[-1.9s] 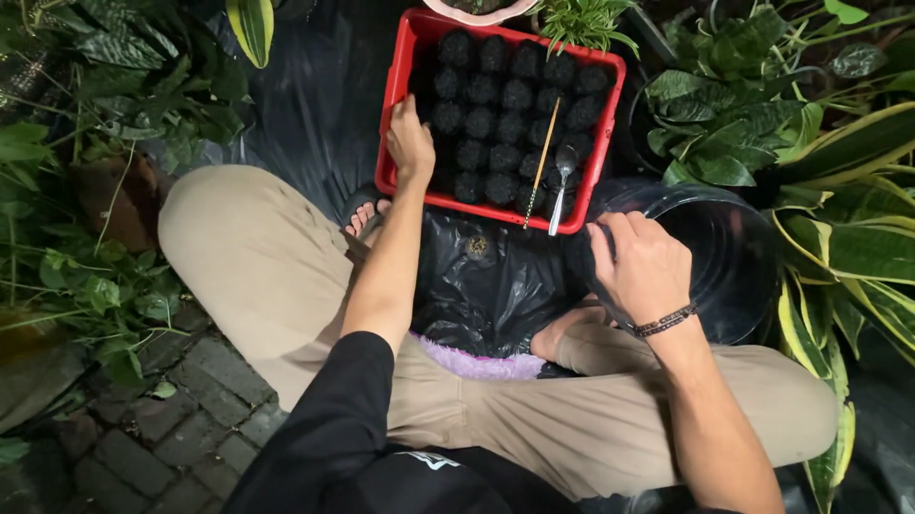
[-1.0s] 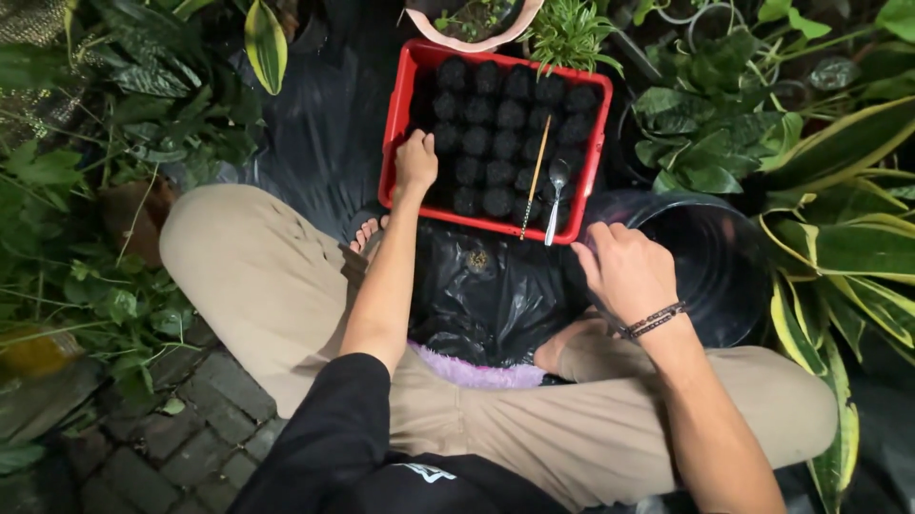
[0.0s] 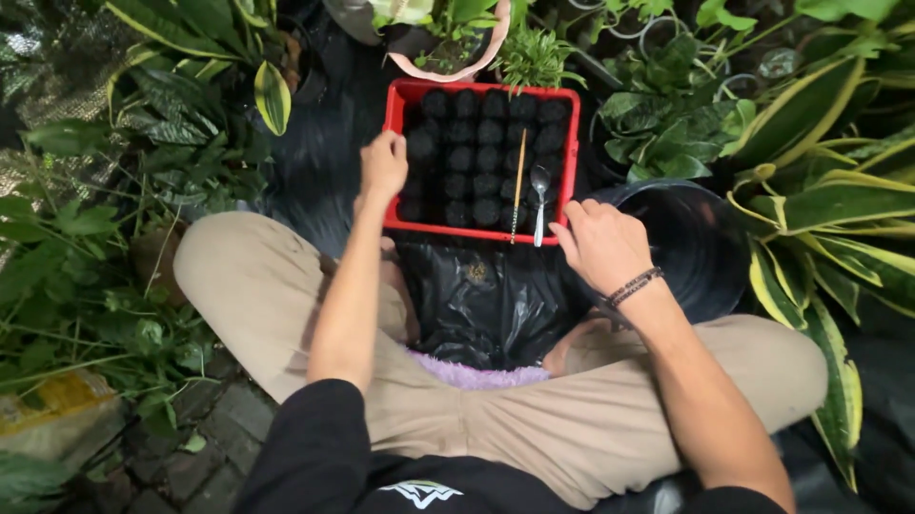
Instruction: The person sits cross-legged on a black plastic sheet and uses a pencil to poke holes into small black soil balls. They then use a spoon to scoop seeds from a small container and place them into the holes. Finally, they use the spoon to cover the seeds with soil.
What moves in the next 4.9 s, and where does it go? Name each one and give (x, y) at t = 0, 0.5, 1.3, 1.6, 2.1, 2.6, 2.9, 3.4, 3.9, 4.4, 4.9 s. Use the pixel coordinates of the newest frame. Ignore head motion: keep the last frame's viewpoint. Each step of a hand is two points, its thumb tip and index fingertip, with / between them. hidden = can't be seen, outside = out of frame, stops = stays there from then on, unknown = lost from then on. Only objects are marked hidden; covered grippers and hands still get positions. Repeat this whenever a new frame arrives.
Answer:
small black soil-filled pot: (420, 144) (500, 124) (554, 176) (516, 179) (405, 89) (371, 82) (374, 77) (382, 87) (383, 92) (376, 95) (351, 81)
wooden pencil-like stick with patterned end: (518, 186) (518, 186) (518, 186) (518, 186) (518, 186) (503, 190) (497, 191) (503, 181) (482, 184) (463, 171) (443, 159)
left hand: (401, 135)/(405, 144) (476, 121)/(478, 131) (535, 170)/(524, 144) (529, 225)/(544, 152) (430, 128)/(405, 68) (403, 110)/(353, 54) (403, 120)/(357, 52) (411, 118)/(367, 57) (408, 117)/(370, 64) (403, 102)/(366, 66) (380, 99)/(332, 51)
right hand: (556, 228)/(571, 216) (551, 215)/(565, 187) (523, 198)/(557, 160) (505, 200)/(534, 160) (499, 239)/(512, 234) (498, 239)/(511, 244) (498, 237)/(506, 241) (533, 199)/(538, 202) (510, 214)/(515, 209) (468, 213)/(481, 205) (394, 174)/(392, 158)

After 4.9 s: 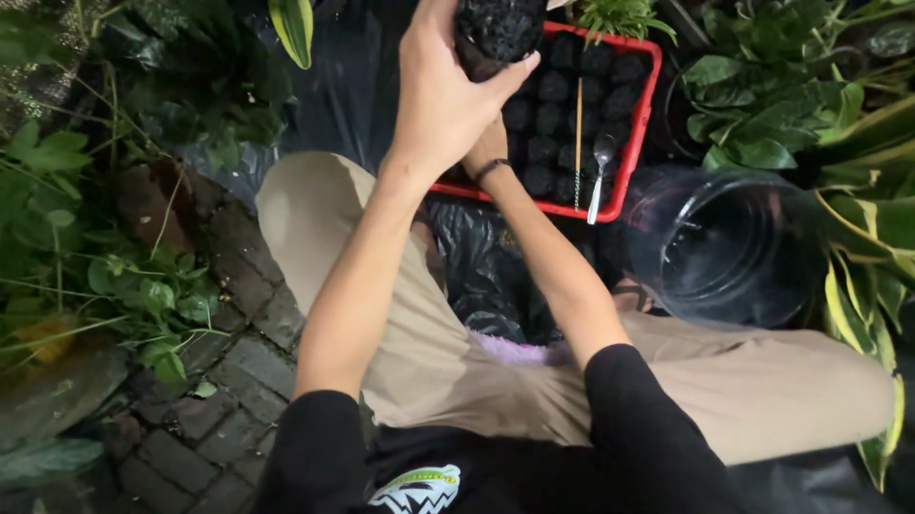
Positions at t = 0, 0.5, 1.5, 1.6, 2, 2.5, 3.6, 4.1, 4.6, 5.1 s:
small black soil-filled pot: (499, 31) (501, 30) (498, 28) (503, 25) (538, 38) (611, 50) (657, 139) (654, 158) stops
wooden pencil-like stick with patterned end: (578, 143) (578, 143) (578, 143) (578, 143) (581, 153) (603, 183) outside outside outside outside
left hand: (526, 59)/outside (528, 56)/outside (530, 51)/outside (535, 52)/outside (554, 76)/outside (615, 111)/(611, 2) (657, 177)/(681, 109) (639, 188)/(680, 128) (649, 192)/(686, 146) (640, 197)/(681, 142)
right hand: (463, 128)/(463, 109) (459, 125)/(461, 110) (479, 121)/(486, 118) (485, 117)/(490, 116) (572, 184)/(585, 190) (598, 198)/(602, 198) outside outside/(877, 298) (870, 304)/(841, 295) (856, 321)/(824, 310)

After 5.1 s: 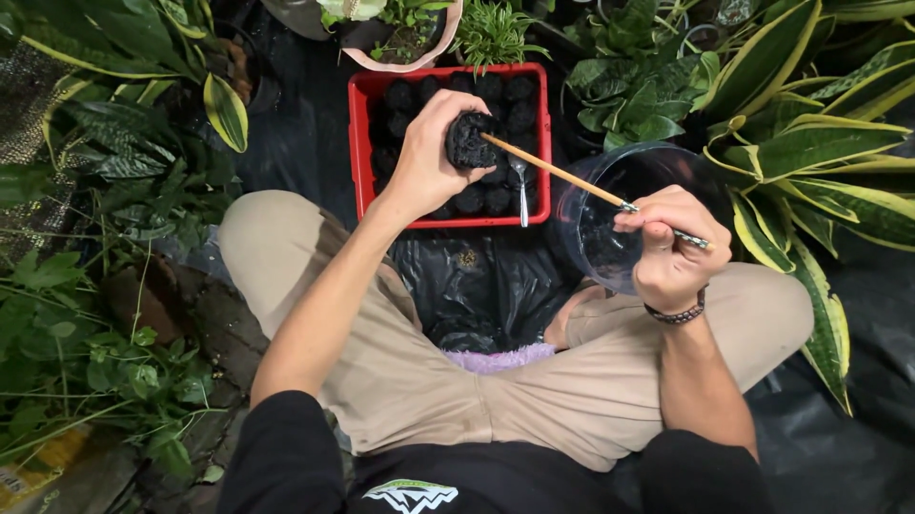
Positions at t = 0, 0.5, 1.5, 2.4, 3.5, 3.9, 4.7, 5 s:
small black soil-filled pot: (472, 141) (481, 149) (488, 147) (496, 181) (501, 174) (509, 183) stops
wooden pencil-like stick with patterned end: (593, 190) (583, 193) (577, 206) (588, 220) (593, 228) (589, 227) (582, 232) (579, 234)
left hand: (484, 173)/(483, 118) (483, 174)/(492, 124) (488, 174)/(499, 117) (488, 195)/(519, 153) (500, 199)/(517, 148) (499, 204)/(525, 157) (502, 198)/(519, 147) (510, 198)/(515, 155)
right hand: (645, 215)/(633, 217) (621, 217)/(614, 224) (612, 234)/(604, 234) (619, 250)/(600, 244) (607, 256)/(595, 252) (605, 256)/(588, 249) (586, 258)/(577, 254) (580, 261)/(571, 258)

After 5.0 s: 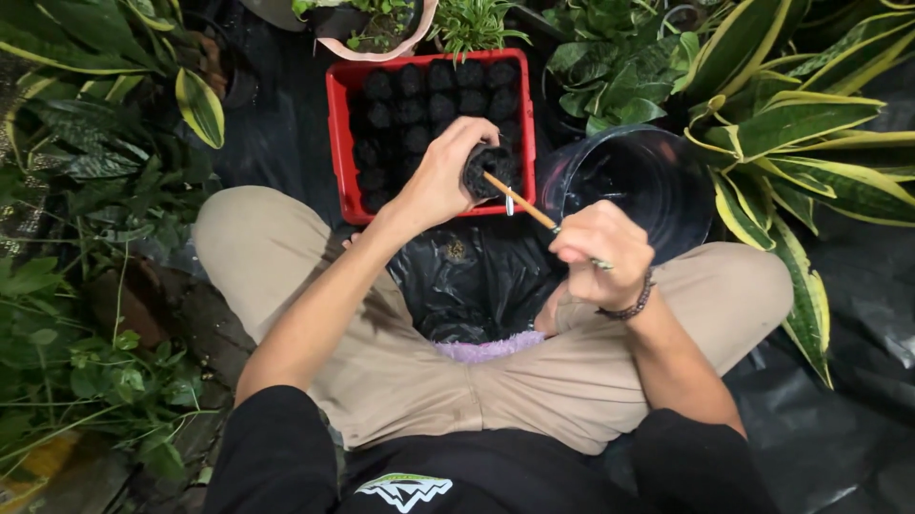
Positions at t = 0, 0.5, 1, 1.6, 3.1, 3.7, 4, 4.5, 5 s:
wooden pencil-like stick with patterned end: (546, 221) (548, 221) (563, 212) (565, 216) (559, 218) (574, 201) (565, 206) (553, 210) (556, 212)
left hand: (495, 187)/(497, 142) (486, 179)/(499, 126) (479, 176)/(502, 133) (478, 191)/(509, 150) (488, 191)/(505, 134) (492, 193)/(509, 137) (501, 186)/(505, 130) (489, 183)/(511, 126) (486, 178)/(508, 133)
right hand: (562, 248)/(555, 246) (560, 256)/(558, 249) (590, 243)/(573, 234) (591, 244)/(574, 235) (579, 242)/(566, 236) (604, 213)/(577, 217) (585, 221)/(562, 224) (564, 226)/(548, 231) (569, 227)/(553, 234)

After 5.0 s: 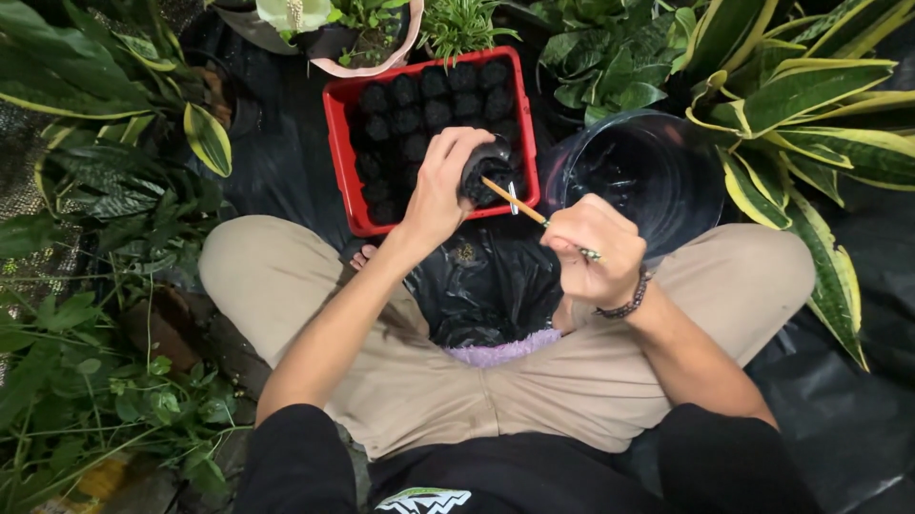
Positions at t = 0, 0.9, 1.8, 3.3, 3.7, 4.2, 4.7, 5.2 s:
small black soil-filled pot: (488, 174) (486, 178) (495, 210) (484, 177) (486, 179) (486, 176) (481, 176) (477, 171)
wooden pencil-like stick with patterned end: (539, 218) (544, 224) (565, 214) (546, 220) (536, 227) (535, 232) (538, 226) (542, 233)
left hand: (476, 186)/(491, 141) (505, 192)/(497, 146) (492, 244)/(519, 187) (484, 195)/(497, 150) (484, 193)/(498, 151) (480, 193)/(500, 147) (482, 191)/(494, 149) (481, 190)/(491, 145)
right hand: (552, 234)/(540, 240) (558, 244)/(551, 244) (592, 209)/(574, 221) (568, 240)/(554, 238) (549, 249)/(542, 244) (546, 259)/(543, 253) (555, 251)/(546, 244) (566, 268)/(552, 255)

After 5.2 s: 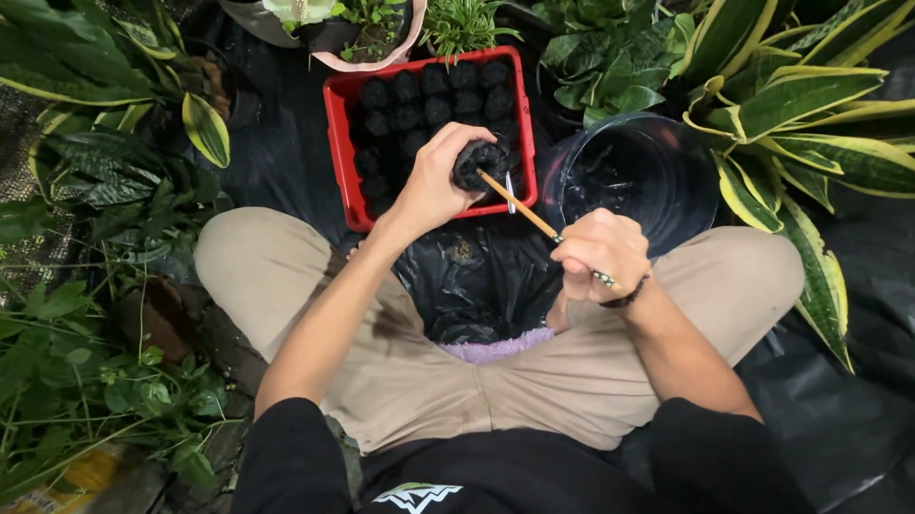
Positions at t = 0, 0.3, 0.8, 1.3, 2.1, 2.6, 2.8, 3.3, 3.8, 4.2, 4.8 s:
small black soil-filled pot: (480, 166) (479, 167) (480, 167) (461, 149) (476, 178) (474, 179) (475, 179) (476, 180) (475, 178) (469, 177) (462, 173)
wooden pencil-like stick with patterned end: (545, 228) (545, 228) (542, 219) (622, 175) (597, 156) (623, 144) (633, 142) (602, 159) (624, 146) (615, 152) (609, 155)
left hand: (484, 185)/(495, 139) (481, 185)/(494, 140) (481, 186)/(494, 140) (485, 175)/(470, 123) (501, 197)/(499, 150) (493, 198)/(497, 152) (489, 201)/(493, 152) (492, 196)/(496, 153) (491, 192)/(496, 152) (483, 195)/(490, 151) (492, 193)/(487, 146)
right hand: (568, 263)/(554, 251) (572, 268)/(557, 252) (560, 247)/(550, 238) (731, 180)/(678, 194) (696, 122)/(658, 141) (729, 107)/(690, 128) (742, 106)/(703, 124) (698, 116)/(661, 140) (724, 106)/(682, 128) (724, 116)/(685, 130) (711, 121)/(682, 132)

